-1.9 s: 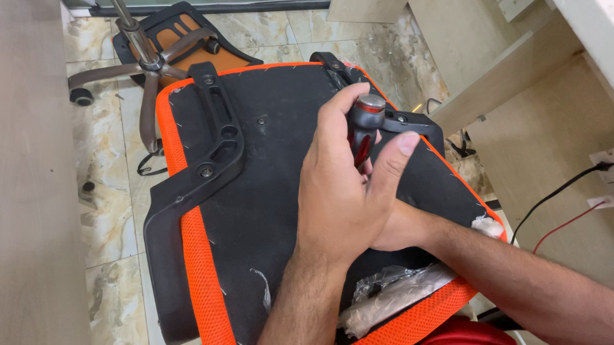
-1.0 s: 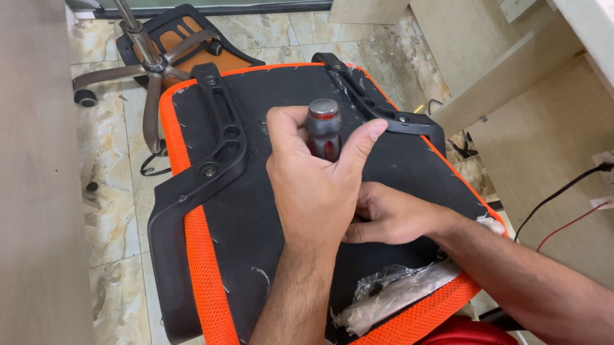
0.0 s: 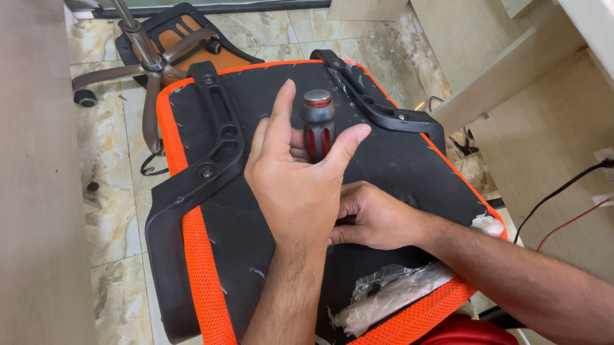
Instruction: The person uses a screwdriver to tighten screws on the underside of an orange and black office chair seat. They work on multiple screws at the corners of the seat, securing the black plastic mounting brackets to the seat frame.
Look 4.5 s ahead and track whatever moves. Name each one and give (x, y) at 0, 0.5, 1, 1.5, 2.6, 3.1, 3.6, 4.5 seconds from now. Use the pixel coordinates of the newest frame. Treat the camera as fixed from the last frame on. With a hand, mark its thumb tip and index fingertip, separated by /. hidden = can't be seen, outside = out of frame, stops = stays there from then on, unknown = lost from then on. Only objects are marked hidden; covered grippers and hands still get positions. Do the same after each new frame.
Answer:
red and black screwdriver: (319, 142) (347, 115) (352, 137) (351, 131) (349, 135) (335, 137) (351, 136) (349, 136)
left hand: (361, 131)/(294, 88) (350, 123)/(347, 105) (374, 138)/(343, 93) (368, 132)/(352, 102) (368, 137)/(330, 78) (366, 130)/(326, 84) (366, 136)/(346, 88) (365, 138)/(349, 83)
right hand: (325, 245)/(315, 232) (332, 236)/(321, 225) (331, 234)/(317, 196) (329, 236)/(316, 210) (328, 238)/(316, 208) (333, 231)/(318, 209) (331, 229)/(316, 199) (327, 238)/(312, 206)

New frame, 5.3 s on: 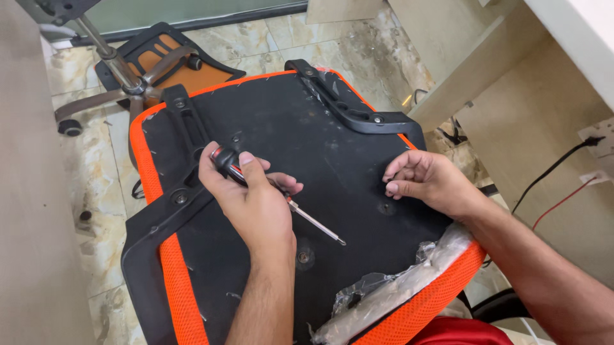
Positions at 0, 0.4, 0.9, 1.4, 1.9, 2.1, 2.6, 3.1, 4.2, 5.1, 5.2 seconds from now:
red and black screwdriver: (275, 194) (311, 187) (310, 184) (353, 110) (395, 99) (434, 99) (440, 102) (409, 102) (427, 102) (411, 107) (409, 108)
small metal screw: (389, 182) (383, 196) (388, 199) (396, 201) (401, 202) hidden hidden hidden hidden hidden hidden
left hand: (248, 154)/(216, 143) (295, 148)/(263, 130) (291, 144)/(262, 126) (367, 99)/(337, 73) (413, 90)/(383, 57) (453, 96)/(427, 61) (461, 108)/(434, 63) (429, 103)/(399, 61) (455, 92)/(424, 55) (437, 97)/(414, 56) (440, 104)/(415, 59)
right hand: (391, 186)/(388, 177) (385, 203)/(388, 196) (393, 208)/(395, 198) (394, 213)/(394, 200) (396, 209)/(391, 196) (398, 202)/(393, 174) (397, 205)/(391, 174) (396, 205)/(387, 193) (398, 199)/(387, 191) (398, 204)/(394, 198) (396, 205)/(395, 200)

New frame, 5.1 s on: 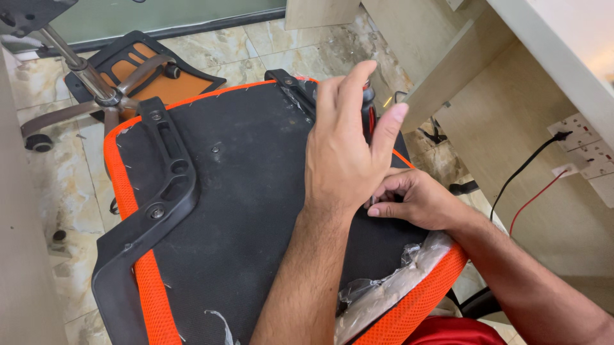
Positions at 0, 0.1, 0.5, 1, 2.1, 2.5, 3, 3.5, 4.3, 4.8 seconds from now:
red and black screwdriver: (369, 120) (369, 120) (370, 111) (380, 108) (372, 114) (366, 108) (389, 120) (379, 108) (397, 124) (388, 120)
left hand: (395, 108)/(367, 67) (400, 114)/(370, 70) (389, 115)/(372, 66) (391, 120)/(377, 62) (389, 114)/(369, 51) (385, 107)/(355, 51) (422, 120)/(393, 79) (392, 106)/(373, 60) (417, 123)/(404, 71) (406, 121)/(393, 62)
right hand: (373, 213)/(370, 207) (372, 214)/(371, 209) (369, 215)/(360, 206) (372, 222)/(365, 213) (368, 219)/(363, 207) (372, 217)/(363, 208) (362, 211)/(358, 174) (371, 218)/(358, 199) (364, 213)/(358, 178) (369, 220)/(360, 184)

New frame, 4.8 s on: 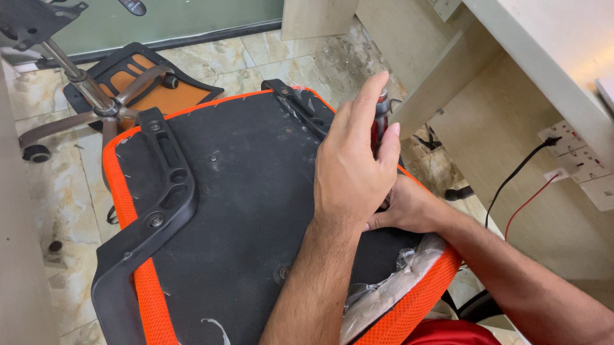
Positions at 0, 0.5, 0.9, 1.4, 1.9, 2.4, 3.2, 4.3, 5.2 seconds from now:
red and black screwdriver: (380, 127) (364, 124) (365, 118) (373, 115) (374, 117) (374, 122) (383, 132) (380, 121) (373, 122)
left hand: (398, 127)/(384, 71) (380, 122)/(362, 79) (382, 117)/(363, 71) (387, 121)/(368, 75) (389, 123)/(373, 74) (394, 127)/(371, 71) (409, 136)/(381, 82) (396, 125)/(381, 74) (392, 124)/(370, 79)
right hand: (364, 224)/(355, 189) (365, 225)/(352, 205) (365, 224)/(353, 207) (369, 221)/(358, 209) (370, 221)/(356, 209) (371, 223)/(361, 215) (362, 222)/(354, 188) (369, 228)/(355, 210) (360, 218)/(353, 194)

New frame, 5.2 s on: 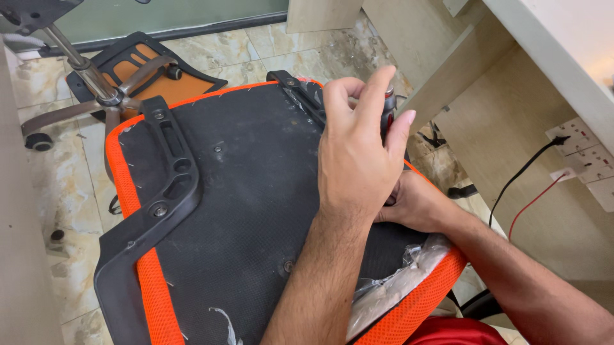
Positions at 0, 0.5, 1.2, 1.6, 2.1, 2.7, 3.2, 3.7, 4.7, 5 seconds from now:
red and black screwdriver: (388, 117) (392, 120) (379, 114) (376, 110) (374, 113) (387, 108) (382, 113) (376, 110) stops
left hand: (407, 119)/(386, 72) (410, 126)/(388, 71) (396, 115)/(378, 63) (388, 109)/(375, 70) (392, 113)/(369, 67) (403, 115)/(386, 61) (396, 119)/(377, 67) (390, 116)/(378, 68) (396, 106)/(374, 64) (397, 113)/(375, 61)
right hand: (367, 215)/(360, 191) (371, 217)/(364, 186) (374, 215)/(360, 192) (377, 220)/(362, 207) (376, 222)/(365, 203) (374, 220)/(363, 203) (372, 216)/(363, 181) (373, 216)/(366, 187) (371, 215)/(362, 187) (375, 217)/(362, 200)

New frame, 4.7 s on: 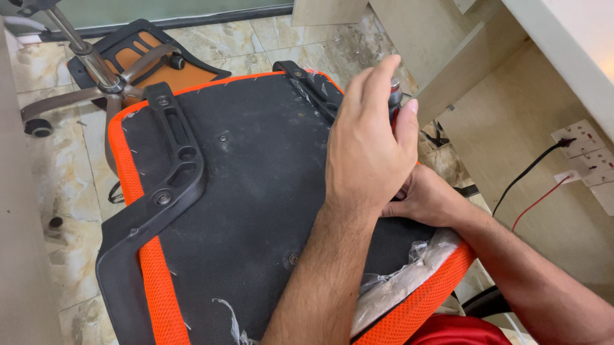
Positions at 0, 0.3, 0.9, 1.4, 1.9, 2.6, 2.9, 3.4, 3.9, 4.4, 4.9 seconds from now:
red and black screwdriver: (394, 103) (394, 100) (401, 107) (406, 109) (411, 111) (380, 106) (386, 109) (405, 106) (413, 112) stops
left hand: (413, 100)/(394, 56) (413, 108)/(394, 54) (416, 113)/(402, 60) (425, 118)/(401, 58) (426, 122)/(410, 61) (398, 107)/(383, 64) (408, 101)/(390, 61) (422, 107)/(403, 62) (428, 117)/(410, 66) (439, 126)/(418, 72) (432, 117)/(412, 66)
right hand: (377, 211)/(369, 183) (381, 213)/(368, 196) (377, 210)/(370, 172) (376, 210)/(369, 178) (376, 212)/(369, 174) (385, 215)/(375, 204) (381, 215)/(373, 199) (382, 213)/(372, 180) (380, 214)/(372, 175) (384, 213)/(374, 175) (381, 214)/(368, 194)

